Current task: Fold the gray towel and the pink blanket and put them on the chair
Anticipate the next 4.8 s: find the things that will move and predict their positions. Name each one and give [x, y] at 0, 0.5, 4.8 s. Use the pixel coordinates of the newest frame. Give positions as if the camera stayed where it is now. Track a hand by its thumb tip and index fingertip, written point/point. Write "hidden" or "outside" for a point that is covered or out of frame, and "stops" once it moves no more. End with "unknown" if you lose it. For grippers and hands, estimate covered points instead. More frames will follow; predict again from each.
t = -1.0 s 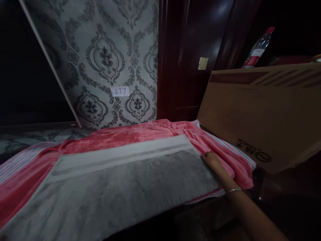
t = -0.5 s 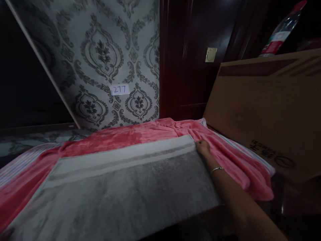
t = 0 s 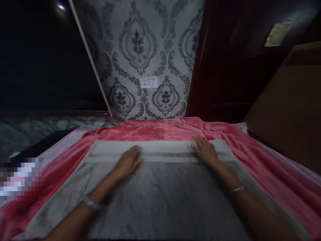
right hand: [195, 146]/[194, 139] [190, 154]/[191, 146] [200, 178]/[199, 166]

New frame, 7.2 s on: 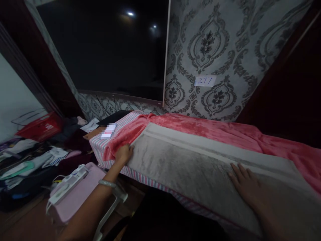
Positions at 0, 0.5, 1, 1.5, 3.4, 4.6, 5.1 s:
gray towel: [203, 166] [208, 164] [208, 164] [208, 164] [208, 164] hidden [239, 180]
left hand: [132, 147]/[130, 149] [145, 140]/[142, 135] [171, 145]/[170, 137] [171, 146]/[171, 138] unknown
right hand: [232, 174]/[232, 165] [229, 170]/[231, 163] [252, 170]/[255, 163] [260, 172]/[263, 164] [317, 207]/outside unknown

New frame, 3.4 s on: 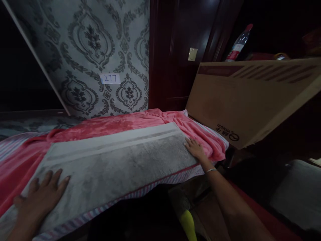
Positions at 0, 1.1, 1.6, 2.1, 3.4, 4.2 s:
gray towel: [123, 163] hidden [148, 158] [146, 161] [146, 158] [151, 157]

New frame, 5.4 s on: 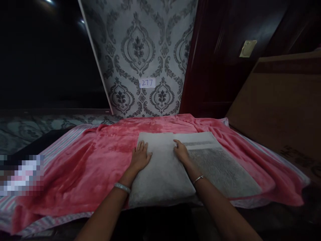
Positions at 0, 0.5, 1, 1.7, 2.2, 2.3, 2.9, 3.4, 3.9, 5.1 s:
gray towel: [186, 166] [186, 166] [186, 166] [186, 166] [186, 166] [185, 168] [188, 173] [167, 168] [169, 167] [164, 165]
left hand: [150, 153]/[146, 144] [151, 153]/[148, 143] [158, 166]/[155, 153] [156, 177]/[155, 162] [155, 176]/[154, 161] [159, 173]/[158, 160] [184, 179]/[183, 164] [158, 150]/[161, 146] [162, 145]/[162, 137] [152, 150]/[150, 143]
right hand: [175, 148]/[173, 140] [183, 172]/[181, 156] [178, 170]/[177, 156] [190, 177]/[188, 165] [236, 166]/[238, 162] [237, 166]/[238, 163] [227, 155]/[220, 156] [164, 185]/[155, 172] [173, 190]/[159, 174] [165, 187]/[160, 173]

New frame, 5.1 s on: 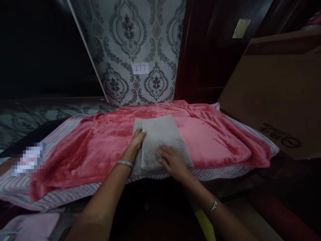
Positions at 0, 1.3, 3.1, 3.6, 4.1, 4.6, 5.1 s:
gray towel: [158, 144] [157, 147] [135, 169] [137, 151] [144, 150] stops
left hand: [147, 132]/[145, 128] [153, 171]/[165, 157] [107, 186]/[109, 181] [101, 146]/[100, 141] unknown
right hand: [159, 160]/[155, 150] [184, 154]/[187, 144] [150, 134]/[150, 130] [162, 122]/[161, 121] [165, 134]/[166, 125] [148, 141]/[149, 132] [162, 136]/[164, 128]

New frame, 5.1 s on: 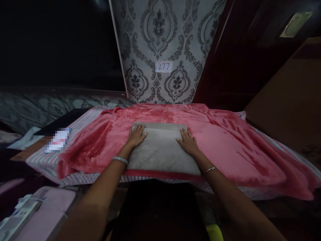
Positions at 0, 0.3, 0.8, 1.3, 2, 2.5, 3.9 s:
gray towel: [161, 148] [161, 148] [161, 148] [161, 148] [161, 148] [161, 148] [158, 136]
left hand: [145, 133]/[143, 126] [147, 142]/[146, 132] unknown
right hand: [178, 139]/[181, 131] [155, 154]/[158, 141] [184, 159]/[185, 148] [164, 139]/[166, 130] [159, 138]/[161, 130] [157, 138]/[159, 130] [185, 120]/[186, 120]

